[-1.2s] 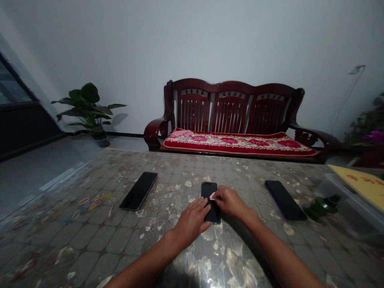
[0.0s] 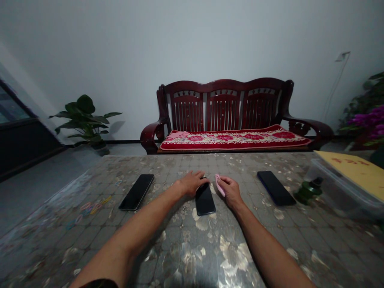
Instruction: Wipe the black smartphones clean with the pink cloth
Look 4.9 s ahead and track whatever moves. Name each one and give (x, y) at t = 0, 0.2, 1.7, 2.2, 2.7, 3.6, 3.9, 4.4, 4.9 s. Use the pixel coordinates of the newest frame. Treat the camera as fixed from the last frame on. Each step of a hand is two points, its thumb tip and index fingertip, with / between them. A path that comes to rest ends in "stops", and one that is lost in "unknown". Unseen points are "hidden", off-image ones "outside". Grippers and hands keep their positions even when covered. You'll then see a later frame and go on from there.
small pink cloth: (220, 186) (221, 186) hidden (226, 189) (225, 190) (217, 190) (218, 189) (209, 192) (208, 191)
left hand: (193, 194)/(209, 182) (189, 198)/(199, 182) (192, 209)/(194, 195) (193, 208)/(196, 196) (194, 208)/(196, 197) (195, 209)/(195, 200) (195, 210)/(195, 201) (197, 214)/(196, 201) (197, 210)/(199, 202)

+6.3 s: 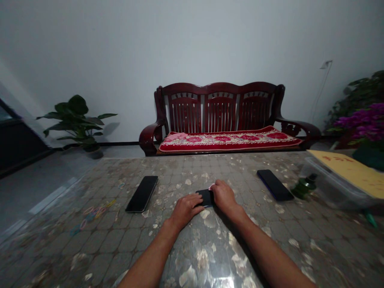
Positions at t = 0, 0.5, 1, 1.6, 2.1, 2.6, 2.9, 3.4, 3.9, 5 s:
small pink cloth: (211, 188) (210, 189) (207, 191) (225, 192) (222, 198) (218, 198) (226, 195) (223, 195) (219, 197) (219, 199)
right hand: (212, 190)/(210, 191) (211, 192)/(208, 191) (209, 193)/(206, 192) (228, 194)/(224, 197) (226, 200)/(221, 202) (222, 202)/(218, 203) (229, 199)/(224, 199) (226, 198)/(222, 199) (221, 199)/(218, 201) (223, 201)/(220, 204)

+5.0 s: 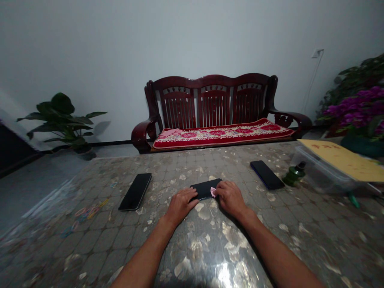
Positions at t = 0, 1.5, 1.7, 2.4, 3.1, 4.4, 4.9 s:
black smartphone: (206, 189) (207, 190) (206, 192) (212, 200) (215, 201) (209, 192) (205, 189)
small pink cloth: (213, 192) (219, 184) (211, 189) (213, 184) (210, 184) (205, 178) (201, 181)
left hand: (198, 200)/(198, 195) (199, 204)/(199, 191) (200, 204)/(199, 191) (209, 219)/(211, 205) (211, 221)/(214, 212) (209, 209)/(209, 201) (205, 204)/(206, 196)
right hand: (217, 193)/(213, 196) (223, 187)/(217, 186) (215, 191)/(210, 192) (219, 186)/(212, 186) (213, 188)/(209, 189) (209, 178)/(204, 179) (203, 183)/(200, 185)

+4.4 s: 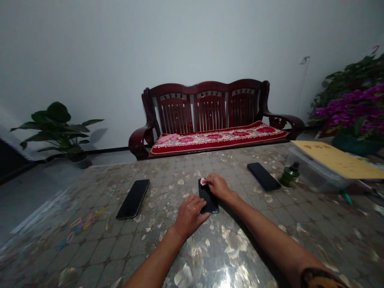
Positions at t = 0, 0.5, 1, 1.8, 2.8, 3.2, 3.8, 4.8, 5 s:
left hand: (208, 212)/(208, 205) (204, 208)/(204, 200) stops
right hand: (208, 181)/(202, 183) (201, 187)/(199, 189) (206, 188)/(202, 190) (208, 188)/(202, 190) (206, 187)/(201, 188) (206, 188)/(201, 191) (206, 185)/(202, 189) (207, 188)/(203, 192) (208, 189)/(203, 192)

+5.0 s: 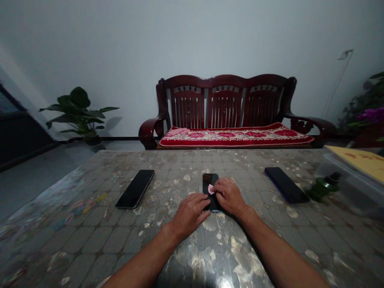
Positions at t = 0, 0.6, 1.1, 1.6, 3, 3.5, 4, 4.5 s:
small pink cloth: (211, 189) (211, 185) (211, 186) (210, 185) (211, 183) (210, 182) (207, 183) (207, 181)
right hand: (217, 190)/(211, 193) (217, 187)/(211, 189) (216, 187)/(210, 189) (215, 186)/(210, 189) (214, 183)/(210, 186) (215, 181)/(210, 184) (211, 181)/(206, 184) (211, 180)/(206, 183)

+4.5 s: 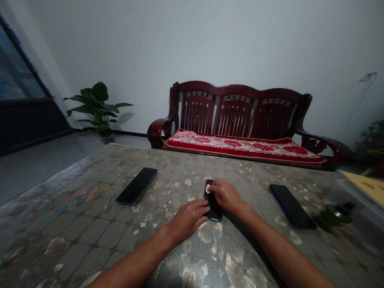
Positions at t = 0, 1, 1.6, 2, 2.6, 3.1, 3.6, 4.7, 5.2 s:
small pink cloth: (208, 189) (211, 185) (212, 187) (211, 191) (210, 196) (211, 195) (209, 195) (228, 181) (231, 182)
left hand: (207, 218)/(212, 211) (206, 218)/(211, 211) (206, 217)/(211, 211) (206, 218)/(211, 211) (206, 218)/(212, 212) (206, 218)/(211, 211) (206, 218)/(212, 212) (203, 208)/(212, 200) (202, 192)/(223, 191)
right hand: (212, 188)/(208, 190) (215, 188)/(210, 190) (217, 189)/(211, 189) (217, 194)/(210, 194) (216, 197)/(209, 198) (218, 196)/(211, 198) (216, 196)/(209, 197) (226, 181)/(225, 180) (229, 179)/(227, 177)

